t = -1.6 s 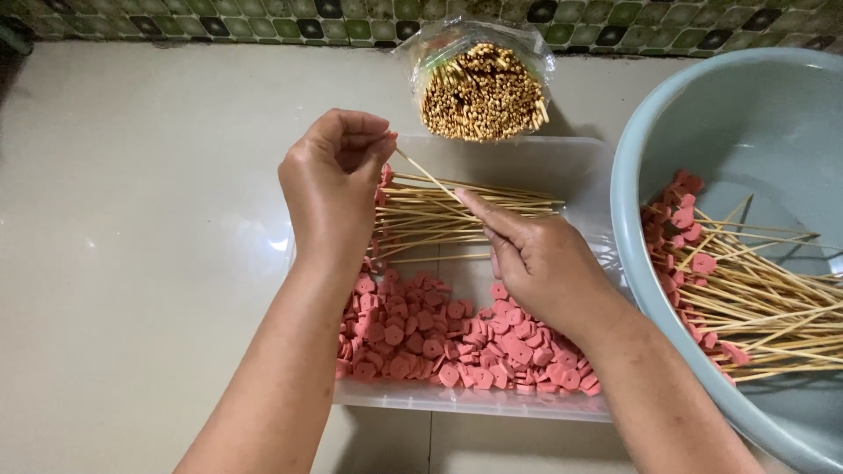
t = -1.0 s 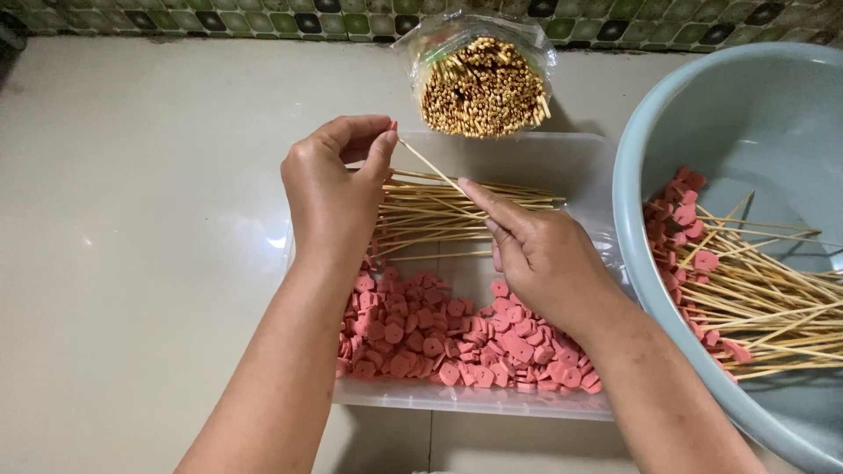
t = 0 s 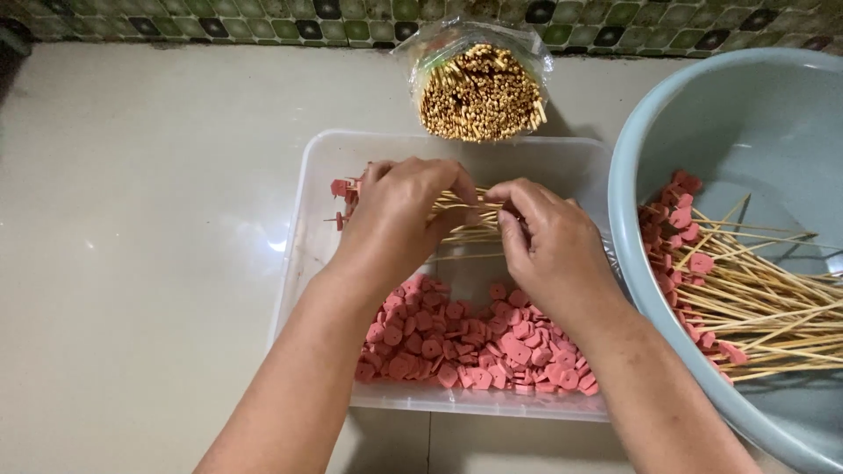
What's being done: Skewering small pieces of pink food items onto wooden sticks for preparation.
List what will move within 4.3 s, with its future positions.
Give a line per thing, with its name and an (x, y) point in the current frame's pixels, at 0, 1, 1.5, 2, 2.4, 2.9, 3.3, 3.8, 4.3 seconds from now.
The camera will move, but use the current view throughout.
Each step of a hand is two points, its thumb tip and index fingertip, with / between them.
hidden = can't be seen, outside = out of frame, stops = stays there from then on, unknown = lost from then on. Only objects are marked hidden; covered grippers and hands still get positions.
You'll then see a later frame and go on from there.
wooden skewer: hidden hidden hidden hidden hidden (456, 114) (453, 149) (456, 187) (468, 215)
left hand: (471, 219)/(469, 208) (440, 171)/(444, 163) (451, 181)/(455, 140) (431, 142)/(425, 158) (438, 143)/(448, 141) (476, 127)/(470, 115) (451, 154)/(431, 126) (462, 198)/(419, 161) (496, 322)/(481, 296)
right hand: (504, 218)/(482, 201) (503, 239)/(496, 210) (505, 238)/(496, 215) (516, 251)/(489, 214) (520, 253)/(491, 219) (507, 231)/(493, 208) (510, 224)/(496, 209) (505, 216)/(488, 201) (487, 213)/(469, 201)

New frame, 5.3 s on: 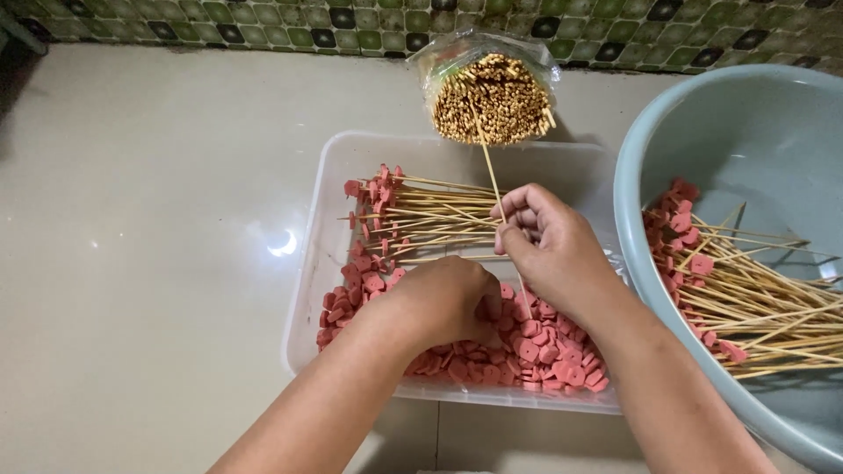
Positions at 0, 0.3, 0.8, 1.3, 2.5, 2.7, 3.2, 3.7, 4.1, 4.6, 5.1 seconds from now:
wooden skewer: (502, 211) (496, 217) (494, 216) (495, 210) (482, 215) (482, 216) (486, 219) (488, 220) (487, 219) (486, 220) (473, 170)
pink disc: hidden hidden hidden hidden (406, 156) (410, 156) (421, 163) (422, 165) (420, 166) (420, 175) hidden
left hand: (490, 342)/(492, 320) (492, 346)/(488, 325) (496, 338)/(492, 328) (510, 321)/(511, 306) (401, 161)/(382, 150) (410, 162)/(382, 150) (417, 171)/(403, 146) (424, 178)/(418, 160) (421, 179)/(419, 161) (428, 202)/(434, 171) (420, 173)/(413, 169)
right hand: (508, 235)/(493, 215) (504, 236)/(490, 225) (504, 232)/(488, 220) (507, 228)/(492, 219) (507, 239)/(472, 214) (509, 240)/(474, 214) (508, 241)/(474, 219) (507, 240)/(472, 215) (506, 241)/(473, 218) (505, 240)/(471, 218) (530, 215)/(505, 185)

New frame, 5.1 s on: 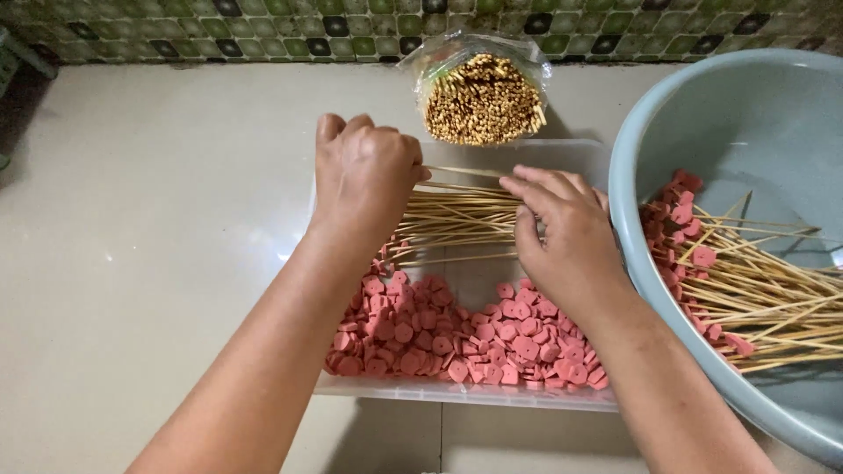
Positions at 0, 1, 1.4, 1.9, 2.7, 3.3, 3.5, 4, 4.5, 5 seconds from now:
wooden skewer: hidden hidden hidden hidden hidden (474, 126) (472, 139) (472, 174) (476, 186) (500, 184)
left hand: (415, 176)/(408, 172) (470, 120)/(455, 83) (467, 92)/(458, 85) (462, 82)/(454, 97) (486, 111)/(461, 82) (464, 124)/(478, 124) (472, 130)/(480, 131) (489, 213)/(498, 199) (514, 266)/(512, 266) (519, 335)/(519, 319)
right hand: (524, 214)/(499, 184) (523, 221)/(499, 204) (521, 225)/(493, 206) (514, 226)/(494, 217) (517, 223)/(494, 218) (522, 218)/(505, 223) (527, 213)/(505, 210) (514, 194)/(483, 185) (474, 175)/(474, 161) (504, 191)/(482, 187)

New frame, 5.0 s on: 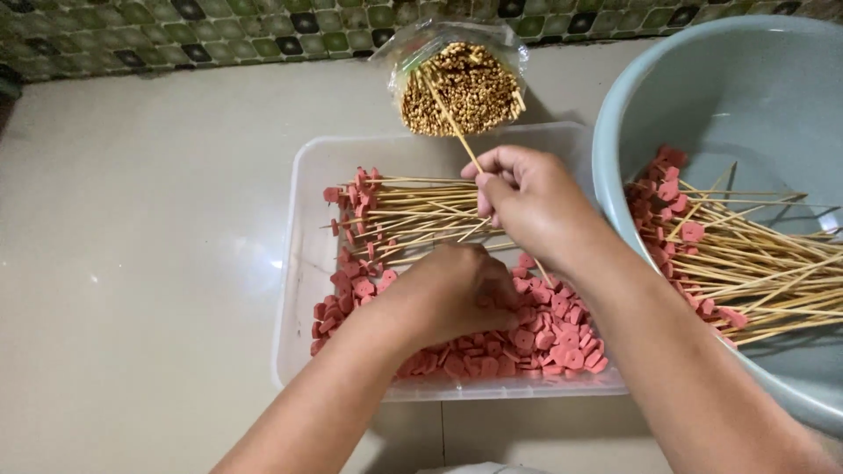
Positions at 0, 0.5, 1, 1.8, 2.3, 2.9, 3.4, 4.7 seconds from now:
wooden skewer: (482, 175) (480, 209) (483, 207) (477, 204) (472, 198) (475, 198) (479, 201) (445, 163)
left hand: (513, 327)/(512, 310) (497, 355)/(492, 319) (493, 306)/(495, 295) (398, 145)/(404, 154) (393, 144)/(397, 152) (402, 147)/(405, 153) (407, 154)/(406, 152) (402, 165)/(394, 156)
right hand: (486, 182)/(464, 179) (491, 217)/(468, 215) (492, 213)/(469, 208) (489, 218)/(455, 192) (485, 217)/(447, 188) (486, 216)/(447, 188) (488, 217)/(452, 189) (489, 217)/(469, 164)

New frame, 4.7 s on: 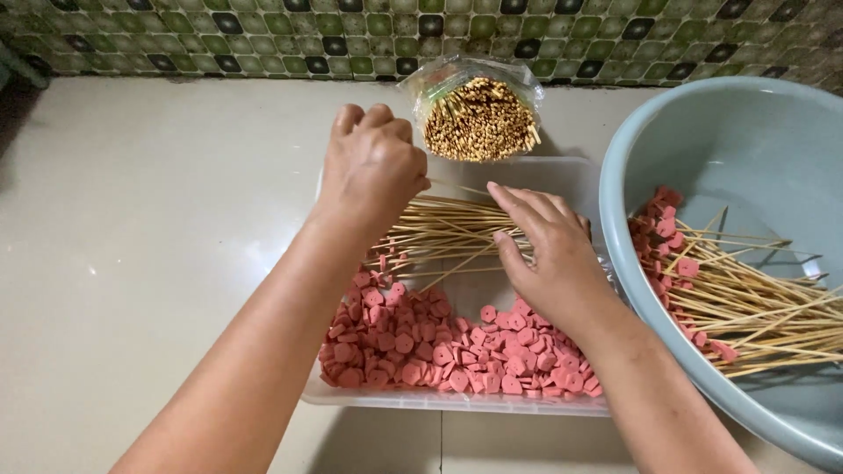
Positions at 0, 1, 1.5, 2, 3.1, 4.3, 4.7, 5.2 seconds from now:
wooden skewer: hidden hidden hidden hidden hidden (495, 209) (497, 204) (505, 229)
left hand: (420, 186)/(414, 176) (462, 129)/(447, 110) (430, 117)/(437, 128) (436, 117)/(446, 128) (496, 141)/(474, 127) (515, 248)/(513, 271) (504, 289)/(498, 282) (469, 276)/(461, 265)
right hand: (502, 240)/(487, 190) (504, 244)/(496, 228) (507, 246)/(497, 234) (505, 244)/(495, 232) (503, 251)/(497, 248) (496, 183)/(474, 188) (494, 198)/(478, 194) (519, 241)/(499, 244)

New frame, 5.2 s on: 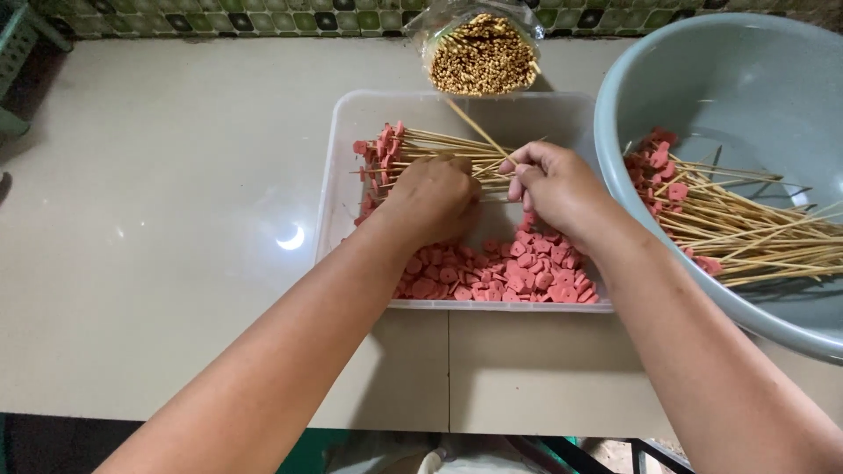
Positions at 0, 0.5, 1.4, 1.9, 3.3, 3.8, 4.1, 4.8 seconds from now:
wooden skewer: (507, 158) (498, 176) (493, 171) (493, 175) (492, 176) (495, 180) stops
left hand: (474, 210)/(467, 201) (457, 204)/(439, 206) (453, 200)/(441, 194) (454, 195)/(444, 194) (452, 194)/(445, 194) (458, 199)/(451, 194) (468, 226)/(460, 210) (463, 241)/(463, 228)
right hand: (521, 169)/(502, 173) (510, 178)/(497, 178) (509, 182)/(498, 182) (505, 182)/(496, 188) (507, 186)/(499, 193) (510, 189)/(498, 193) (507, 189)/(497, 196) (514, 191)/(502, 197)

